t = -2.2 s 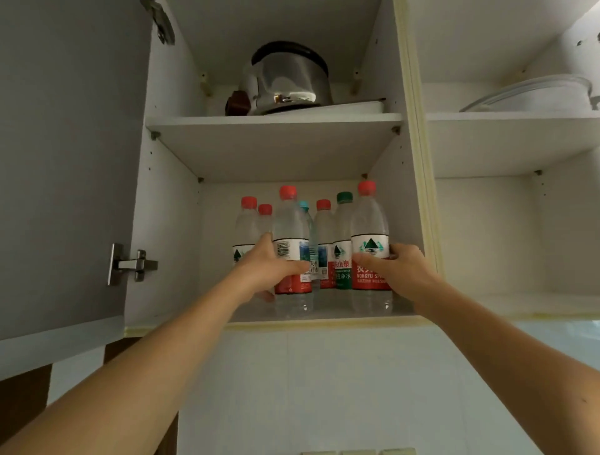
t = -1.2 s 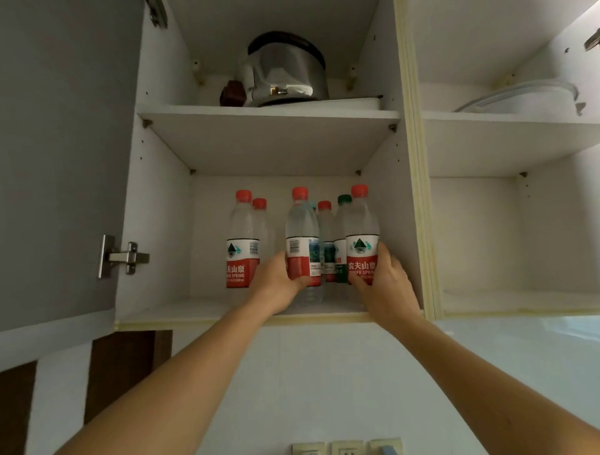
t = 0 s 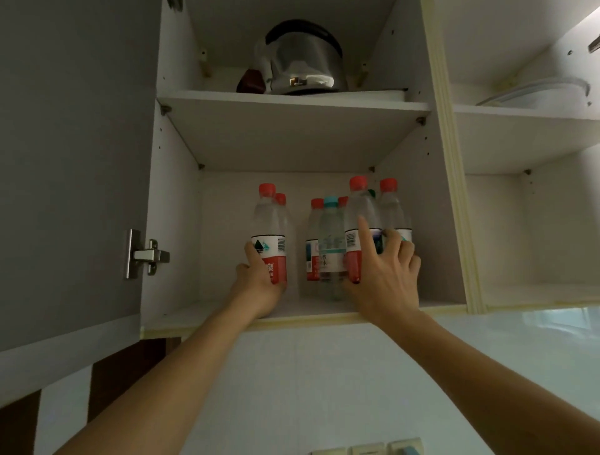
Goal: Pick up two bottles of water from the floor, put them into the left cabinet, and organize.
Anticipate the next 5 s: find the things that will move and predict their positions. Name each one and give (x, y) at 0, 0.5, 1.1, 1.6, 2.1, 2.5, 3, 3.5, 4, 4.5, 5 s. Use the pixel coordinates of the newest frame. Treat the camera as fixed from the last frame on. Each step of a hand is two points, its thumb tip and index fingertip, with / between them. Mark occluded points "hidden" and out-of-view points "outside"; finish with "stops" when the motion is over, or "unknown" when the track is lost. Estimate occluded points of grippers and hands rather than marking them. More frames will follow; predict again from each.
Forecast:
red-capped water bottle with red label: (268, 244) (267, 244) (242, 242) (234, 248) (222, 250) (225, 253) (219, 253) (214, 253) (214, 253) (217, 251) hidden
red-capped bottle without label: (288, 242) (288, 242) (281, 240) (270, 246) (249, 248) (250, 251) (244, 252) (246, 252) (238, 253) (238, 251) (256, 232)
left hand: (285, 280)/(250, 240) (284, 280)/(245, 237) (259, 290)/(214, 226) (239, 290)/(222, 247) (234, 287)/(205, 249) (226, 284)/(229, 220) (219, 278)/(220, 218) (203, 272)/(210, 219) (203, 274)/(210, 220) (208, 241)/(208, 210) (258, 231)/(227, 189)
right hand: (339, 275)/(365, 214) (356, 274)/(375, 216) (271, 266)/(294, 233) (267, 277)/(274, 261) (250, 279)/(251, 270) (250, 287)/(258, 220) (247, 283)/(245, 221) (257, 277)/(258, 228) (246, 286)/(252, 271) (238, 275)/(253, 267) (306, 259)/(293, 235)

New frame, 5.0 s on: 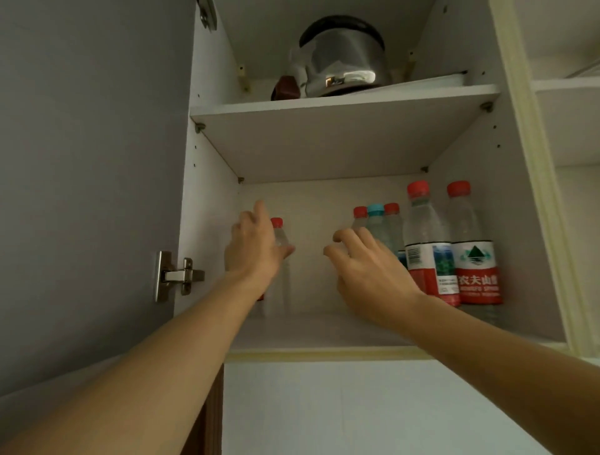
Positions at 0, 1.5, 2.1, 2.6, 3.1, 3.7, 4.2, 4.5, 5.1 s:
red-capped water bottle with red label: (429, 251) (419, 255) (381, 257) (340, 261) (324, 261) (321, 264) (327, 264) (327, 266) (333, 264)
pale blue bottle with blue cap: (379, 233) (347, 268) (294, 270) (297, 270) (296, 268) (295, 267) (304, 267) (305, 269) (313, 260)
left hand: (294, 245)/(261, 202) (347, 275)/(343, 260) (302, 274)/(298, 263) (300, 276)/(300, 267) (305, 278)/(299, 268) (294, 299)/(298, 225) (316, 292)/(307, 232) stops
right hand: (347, 277)/(331, 250) (408, 298)/(452, 273) (370, 300)/(390, 279) (328, 301)/(341, 272) (318, 304)/(327, 285) (327, 302)/(311, 229) (330, 297)/(319, 234) (330, 297)/(320, 236) (338, 272)/(333, 230)

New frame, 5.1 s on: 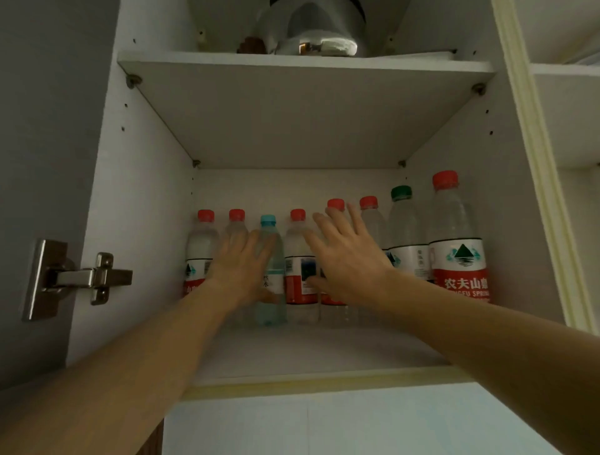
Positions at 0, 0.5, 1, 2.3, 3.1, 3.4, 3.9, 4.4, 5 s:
red-capped water bottle with red label: (457, 251) (457, 251) (457, 253) (407, 259) (298, 260) (257, 263) (245, 265) (241, 257) (241, 257)
green-capped water bottle with green label: (410, 251) (410, 251) (410, 255) (301, 259) (245, 260) (205, 262) (194, 265) (193, 260) (193, 260)
red-capped water bottle with red label: (374, 239) (374, 239) (374, 239) (374, 239) (374, 239) (374, 239) (374, 239) (374, 239) (375, 262)
left hand: (282, 297)/(272, 230) (372, 237)/(350, 211) (420, 247)/(395, 237) (312, 172)/(310, 172) (271, 278)/(250, 241) (219, 293)/(205, 253) (216, 293)/(180, 247) (328, 245)/(325, 211) (347, 284)/(347, 211)
right hand: (310, 274)/(305, 225) (424, 279)/(466, 207) (451, 286)/(485, 232) (393, 301)/(395, 277) (288, 312)/(289, 282) (245, 313)/(249, 282) (236, 310)/(244, 279) (364, 242)/(360, 228) (364, 280)/(380, 257)

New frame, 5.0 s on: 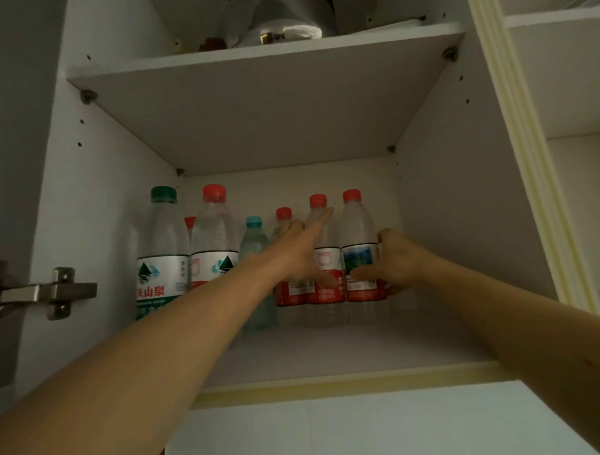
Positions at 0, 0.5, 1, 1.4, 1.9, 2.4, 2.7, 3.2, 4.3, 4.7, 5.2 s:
red-capped water bottle with red label: (215, 258) (215, 258) (215, 258) (215, 258) (215, 258) (215, 258) (215, 258) (218, 269) (382, 250) (382, 253) (386, 253)
green-capped water bottle with green label: (162, 265) (162, 265) (162, 265) (162, 265) (162, 265) (162, 265) (162, 265) (166, 269) (217, 265) (215, 263) (212, 265)
left hand: (334, 281)/(329, 205) (335, 278)/(328, 212) (337, 278)/(326, 217) (329, 287)/(326, 220) (329, 290)/(325, 220) (329, 282)/(324, 227) (303, 213)/(292, 183) (194, 295)/(149, 229) (244, 313)/(207, 250) (244, 314)/(207, 252) (243, 312)/(204, 254)
right hand: (350, 276)/(369, 251) (353, 278)/(367, 257) (360, 278)/(371, 260) (357, 277)/(366, 267) (355, 279)/(365, 264) (345, 277)/(363, 266) (347, 219)/(359, 208) (204, 267)/(239, 243) (367, 278)/(387, 257) (367, 292)/(396, 231) (391, 308)/(375, 224)

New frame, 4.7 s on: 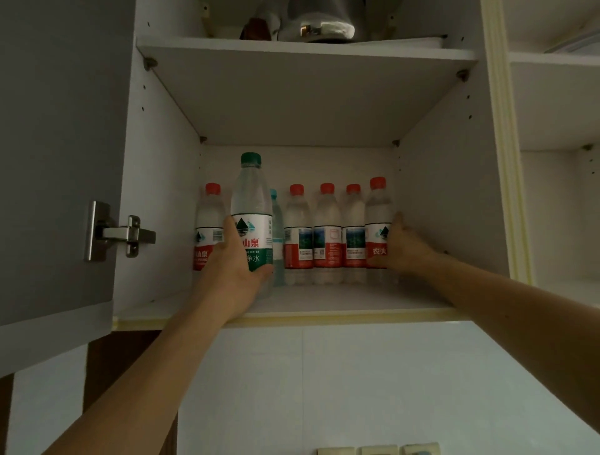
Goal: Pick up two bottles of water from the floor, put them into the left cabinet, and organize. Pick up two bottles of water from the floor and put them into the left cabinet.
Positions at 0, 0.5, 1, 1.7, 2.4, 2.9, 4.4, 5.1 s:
red-capped water bottle with red label: (380, 232) (383, 232) (382, 233) (411, 231) hidden hidden hidden hidden
left hand: (274, 268)/(244, 215) (273, 267)/(241, 216) (273, 267)/(245, 215) (300, 252)/(297, 244) unknown
right hand: (365, 262)/(393, 215) (383, 276)/(377, 207) (383, 270)/(375, 209) (378, 257)/(374, 255) unknown

